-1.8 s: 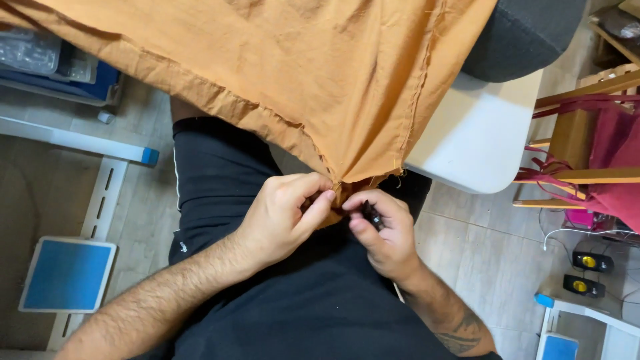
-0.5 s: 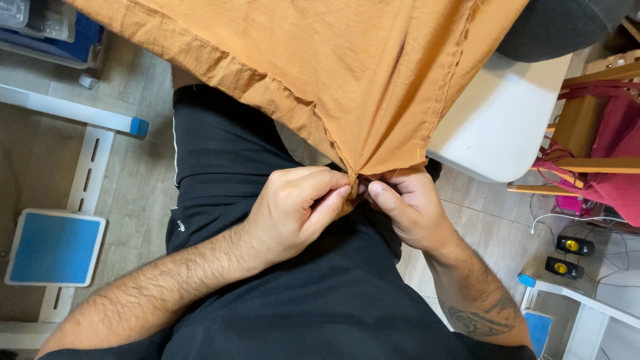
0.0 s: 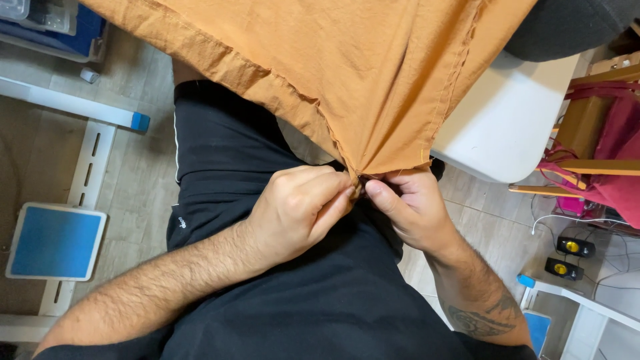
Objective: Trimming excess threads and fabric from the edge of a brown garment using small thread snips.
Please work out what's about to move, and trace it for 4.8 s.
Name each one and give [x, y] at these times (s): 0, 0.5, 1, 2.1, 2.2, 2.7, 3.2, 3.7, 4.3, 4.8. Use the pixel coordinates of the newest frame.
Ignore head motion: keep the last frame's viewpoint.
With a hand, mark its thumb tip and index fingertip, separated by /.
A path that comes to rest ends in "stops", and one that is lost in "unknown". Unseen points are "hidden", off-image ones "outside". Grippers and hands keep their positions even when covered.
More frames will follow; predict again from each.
orange-brown garment: [335, 60] [333, 56] [335, 52] [346, 49] [345, 49] [342, 50] [342, 49] [338, 49] stops
black thread snips: hidden [393, 192] [410, 177] [384, 189] [382, 186] [394, 180] [406, 174] [420, 167] [443, 160] [429, 129]
left hand: [352, 187]/[357, 189] [344, 186]/[350, 188] [362, 184]/[341, 173] [366, 195]/[347, 184] [367, 192]/[346, 185] [371, 187]/[348, 183] [367, 185]/[352, 181] [368, 195]/[343, 190] [370, 182]/[339, 177] [364, 183]/[351, 187]
right hand: [369, 177]/[360, 193] [364, 172]/[385, 153] [379, 156]/[380, 157] [390, 188]/[373, 182] [381, 186]/[367, 180] [378, 186]/[365, 190] [371, 185]/[369, 194] [372, 163]/[403, 168] [387, 148]/[425, 161] [373, 126]/[408, 138]

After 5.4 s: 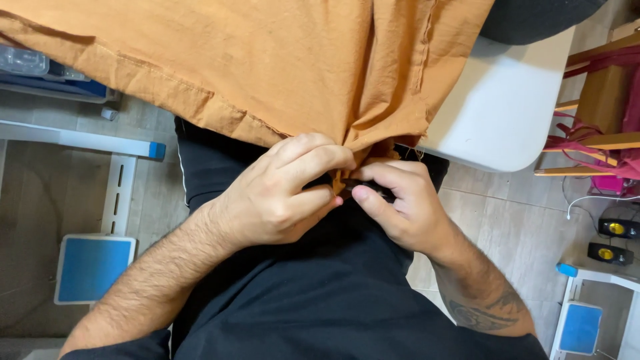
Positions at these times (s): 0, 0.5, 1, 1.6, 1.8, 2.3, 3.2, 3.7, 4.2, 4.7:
orange-brown garment: [295, 66] [295, 68] [295, 69] [292, 70] [293, 69] [293, 68] [291, 69] [291, 69] [284, 62] [274, 59]
black thread snips: [368, 187] [373, 189] [387, 188] [420, 151] [406, 144] [391, 184] [373, 183] [373, 189] [435, 127] [420, 120]
left hand: [346, 193]/[320, 190] [344, 183]/[350, 167] [342, 191]/[326, 188] [340, 183]/[319, 194] [343, 193]/[327, 200] [345, 194]/[316, 195] [349, 198]/[321, 200] [340, 201]/[310, 208] [334, 217]/[314, 221] [328, 207]/[308, 217]
right hand: [355, 188]/[353, 186] [356, 184]/[354, 183] [367, 182]/[369, 183] [359, 145]/[402, 154] [351, 143]/[389, 145] [381, 183]/[368, 178] [350, 181]/[343, 183] [368, 198]/[357, 198] [396, 119]/[419, 118] [384, 109]/[395, 88]

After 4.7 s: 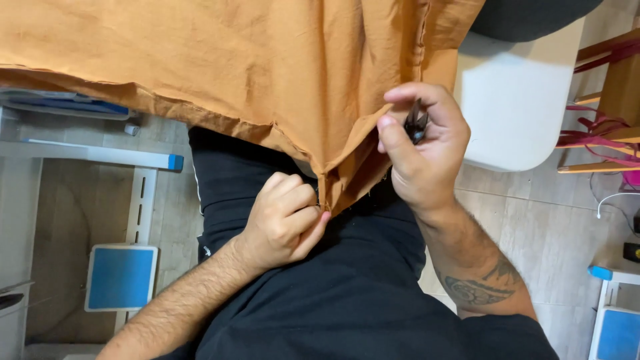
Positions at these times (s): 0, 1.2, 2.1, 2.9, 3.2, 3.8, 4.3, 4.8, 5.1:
black thread snips: [416, 122] [392, 150] [360, 190] [362, 188] [384, 169] [387, 162] [377, 142] [383, 141] [363, 191]
left hand: [330, 211]/[312, 221] [345, 197]/[332, 198] [341, 193]/[326, 187] [342, 201]/[311, 198] [349, 205]/[320, 200] [336, 187]/[313, 194] [345, 188]/[335, 195] [342, 194]/[323, 196] [335, 197]/[310, 199]
right hand: [380, 114]/[390, 92] [374, 122]/[370, 127] [347, 194]/[343, 182] [347, 195]/[344, 184] [347, 178]/[378, 170] [349, 151]/[371, 161] [347, 139]/[358, 135] [354, 141]/[362, 139] [363, 193]/[345, 180]

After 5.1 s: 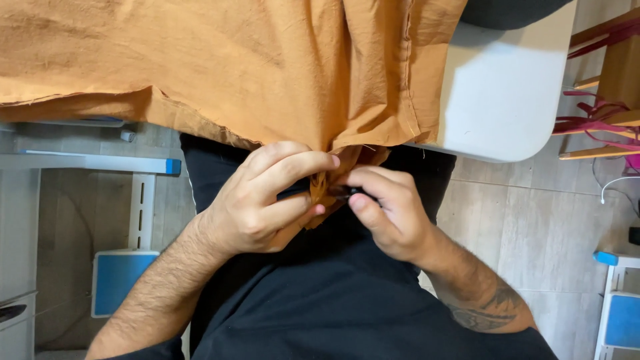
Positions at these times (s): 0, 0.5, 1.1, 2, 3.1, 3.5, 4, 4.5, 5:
orange-brown garment: [260, 70] [256, 71] [257, 74] [248, 67] [248, 67] [245, 72] [245, 73] [249, 73] [250, 70]
black thread snips: [354, 192] [354, 199] [354, 188] [354, 167] [348, 189] [347, 182] [353, 182] [367, 167] [379, 151]
left hand: [325, 200]/[300, 202] [327, 204]/[304, 200] [326, 196]/[309, 190] [314, 197]/[295, 190] [317, 188]/[293, 195] [330, 188]/[326, 170] [321, 177]/[324, 177] [333, 198]/[300, 198] [308, 186]/[284, 199]
right hand: [354, 194]/[337, 181] [334, 196]/[328, 192] [327, 197]/[324, 201] [330, 158]/[332, 152] [345, 200]/[334, 182] [334, 181]/[333, 176] [331, 178]/[338, 179] [327, 167]/[359, 170] [330, 146]/[367, 153]

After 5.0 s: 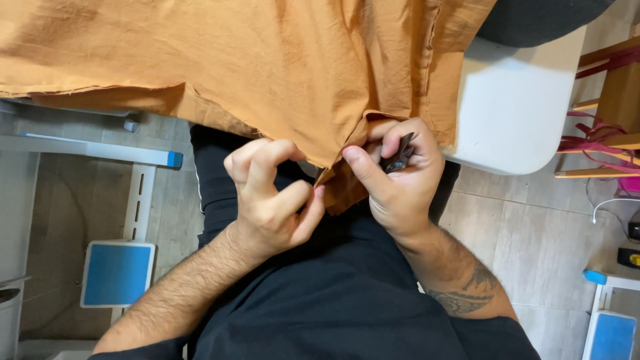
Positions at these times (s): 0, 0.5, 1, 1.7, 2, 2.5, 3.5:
black thread snips: [399, 155] [393, 137] [359, 179] stops
left hand: [327, 185]/[301, 196] [348, 182]/[333, 186] [339, 179]/[318, 185] [337, 176]/[327, 186] [335, 176]/[324, 187] [333, 177]/[320, 185] [344, 185]/[321, 188]
right hand: [351, 148]/[388, 157] [349, 129]/[383, 140] [346, 182]/[341, 168] [340, 176]/[342, 177] [339, 175]/[341, 176] [338, 176]/[343, 179] [340, 171]/[340, 172]

